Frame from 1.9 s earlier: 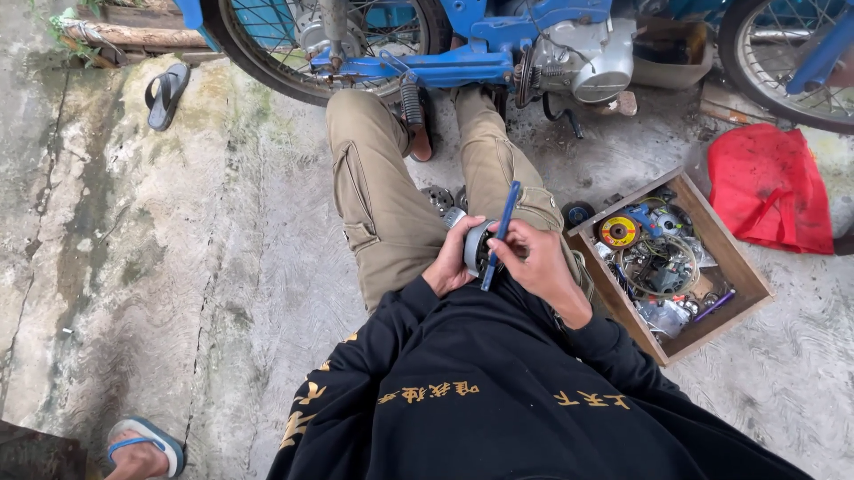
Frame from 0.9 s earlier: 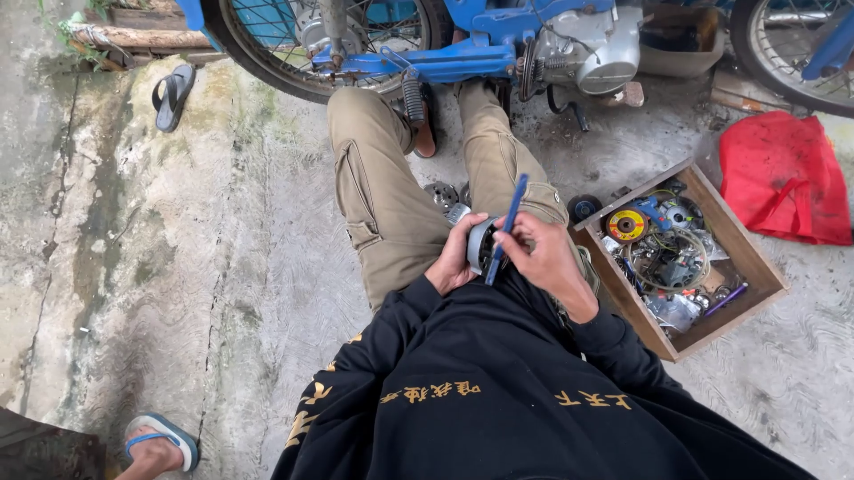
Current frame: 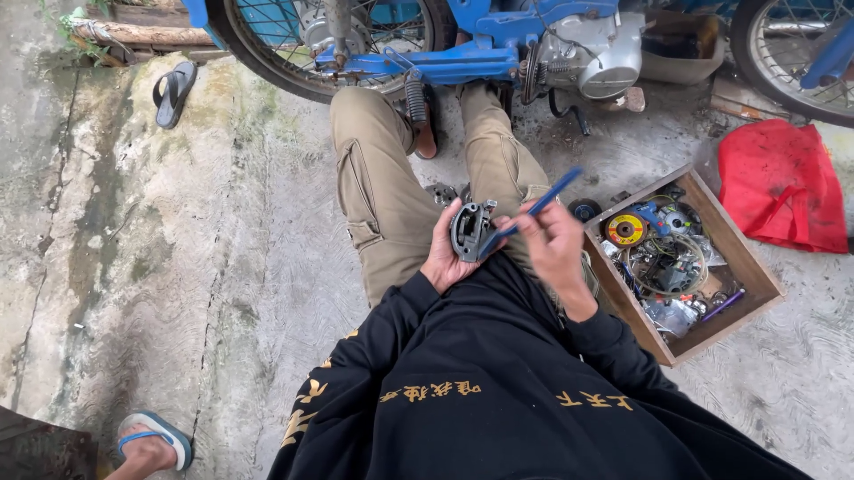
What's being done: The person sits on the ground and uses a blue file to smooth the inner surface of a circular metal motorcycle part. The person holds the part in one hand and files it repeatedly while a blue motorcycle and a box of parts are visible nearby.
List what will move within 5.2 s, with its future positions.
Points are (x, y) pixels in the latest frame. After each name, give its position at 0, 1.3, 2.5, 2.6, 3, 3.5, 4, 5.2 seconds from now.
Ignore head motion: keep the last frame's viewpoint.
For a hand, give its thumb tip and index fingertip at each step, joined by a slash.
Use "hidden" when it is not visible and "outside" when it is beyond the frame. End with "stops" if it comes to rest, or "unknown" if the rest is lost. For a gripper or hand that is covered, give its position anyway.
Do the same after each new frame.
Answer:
blue-handled brush-like tool: (530, 212) (515, 210) (547, 199) (555, 198) (546, 205) (545, 204) (554, 204) (547, 199)
left hand: (459, 202)/(494, 207) (462, 204)/(491, 213) (468, 205)/(494, 203) (473, 207)/(495, 203) (476, 210)/(496, 206) (460, 203)/(494, 198) (479, 216)/(488, 197) (475, 217)/(496, 203)
right hand: (517, 214)/(517, 212) (510, 211)/(505, 202) (543, 196)/(540, 191) (555, 195)/(553, 190) (546, 201)/(543, 194) (547, 200)/(545, 195) (557, 198)/(554, 193) (546, 193)/(544, 188)

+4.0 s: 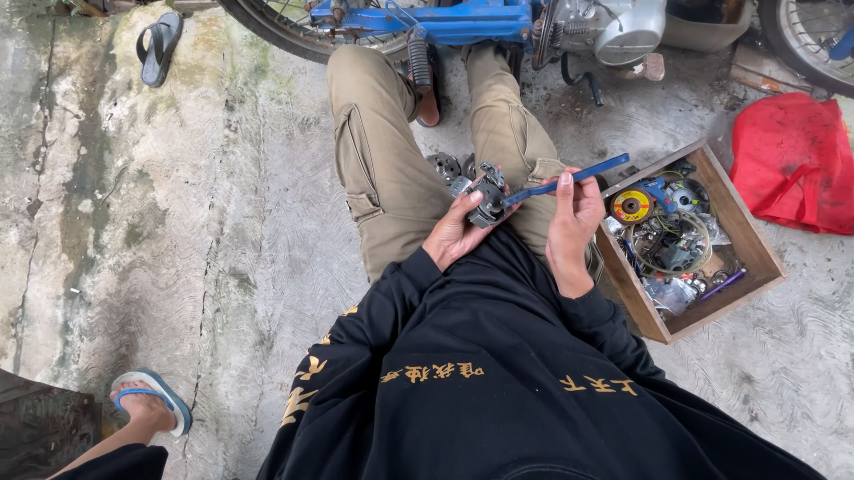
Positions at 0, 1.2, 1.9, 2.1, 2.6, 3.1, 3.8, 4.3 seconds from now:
blue-handled brush-like tool: (564, 181) (558, 176) (544, 175) (548, 179) (567, 176) (569, 177) (572, 179) (571, 171)
round metal motorcycle part: (488, 197) (481, 212) (468, 211) (468, 210) (465, 208) (473, 212) (486, 206) (490, 212)
left hand: (484, 192)/(495, 171) (479, 192)/(502, 178) (468, 185)/(493, 179) (467, 184)/(492, 178) (464, 185)/(489, 178) (472, 188)/(497, 180) (477, 204)/(500, 171) (485, 210)/(502, 174)
right hand: (568, 174)/(565, 169) (557, 169)/(555, 164) (528, 175)/(530, 174) (532, 178)/(531, 178) (556, 175)/(553, 175) (559, 179)/(558, 170) (564, 182)/(564, 172) (562, 173)/(560, 150)

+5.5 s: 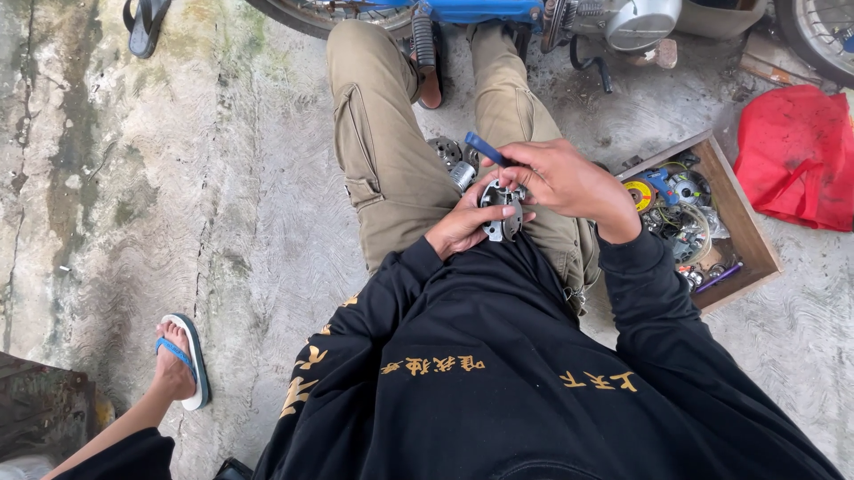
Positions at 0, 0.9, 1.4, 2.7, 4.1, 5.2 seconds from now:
blue-handled brush-like tool: (496, 157) (476, 148) (576, 156) (561, 173) (541, 172) (544, 148)
round metal motorcycle part: (502, 209) (503, 212) (494, 206) (485, 199) stops
left hand: (517, 211)/(517, 177) (524, 213)/(521, 190) (499, 182)/(518, 169) (481, 166)/(509, 166) stops
right hand: (501, 167)/(496, 170) (474, 158)/(466, 155) (571, 154)/(564, 148) (560, 168)/(557, 165) (540, 163)/(538, 163) (540, 143)/(538, 140)

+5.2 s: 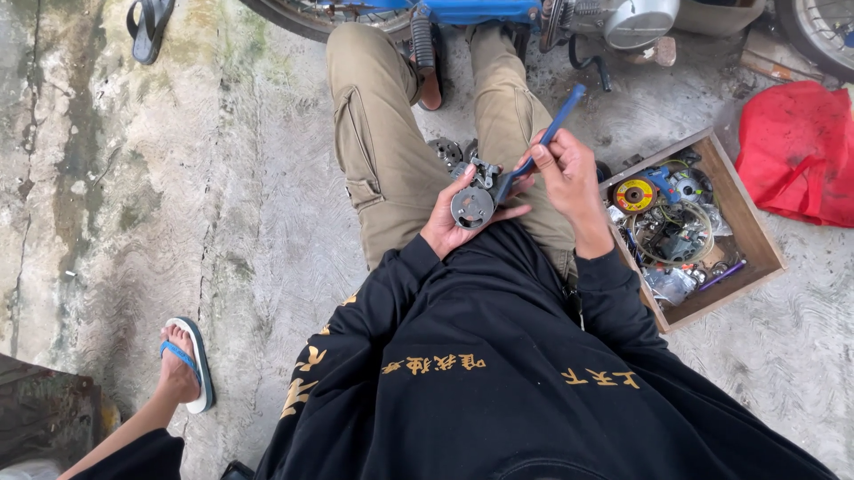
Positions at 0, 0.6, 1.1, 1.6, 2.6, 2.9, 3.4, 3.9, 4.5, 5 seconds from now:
blue-handled brush-like tool: (539, 148) (540, 152) (548, 153) (552, 150) (534, 177) (536, 174) (534, 182) (557, 167) (552, 169) (526, 185)
right hand: (535, 143)/(534, 141) (534, 152)/(531, 150) (537, 153)/(537, 150) (545, 150)/(542, 150) (526, 174)/(524, 170) (529, 171)/(527, 167) (525, 179)/(525, 175) (558, 160)/(553, 159) (550, 163)/(548, 160) (518, 182)/(518, 180)

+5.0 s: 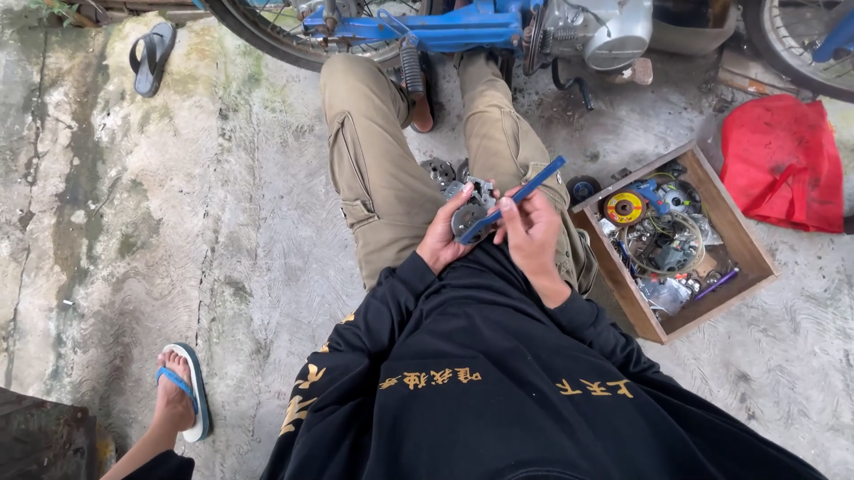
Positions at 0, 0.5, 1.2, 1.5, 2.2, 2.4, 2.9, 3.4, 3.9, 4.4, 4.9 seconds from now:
blue-handled brush-like tool: (512, 200) (531, 190) (512, 200) (511, 198) (532, 183) (512, 201) (519, 195) (536, 179) (520, 193) (523, 194) (528, 188)
right hand: (504, 197)/(504, 195) (526, 187)/(523, 186) (505, 196)/(505, 193) (504, 193)/(502, 191) (534, 177)/(530, 176) (504, 195)/(504, 193) (512, 193)/(512, 190) (536, 174)/(531, 170) (516, 186)/(514, 184) (519, 189)/(517, 187) (526, 181)/(521, 180)

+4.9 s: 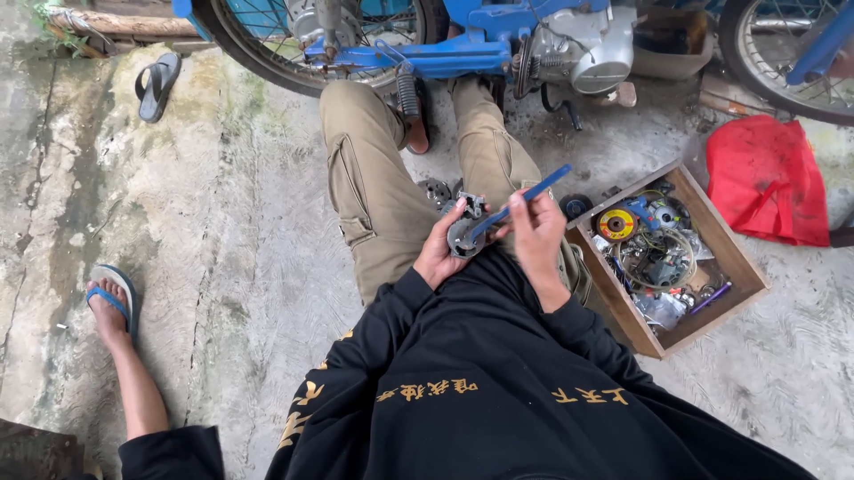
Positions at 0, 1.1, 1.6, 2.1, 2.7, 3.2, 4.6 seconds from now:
blue-handled brush-like tool: (519, 203) (505, 211) (529, 197) (500, 213) (499, 214) (517, 205) (522, 197)
right hand: (516, 196)/(512, 195) (500, 207)/(500, 205) (527, 190)/(522, 190) (496, 209)/(495, 208) (495, 210)/(493, 208) (516, 199)/(512, 198) (520, 190)/(516, 189)

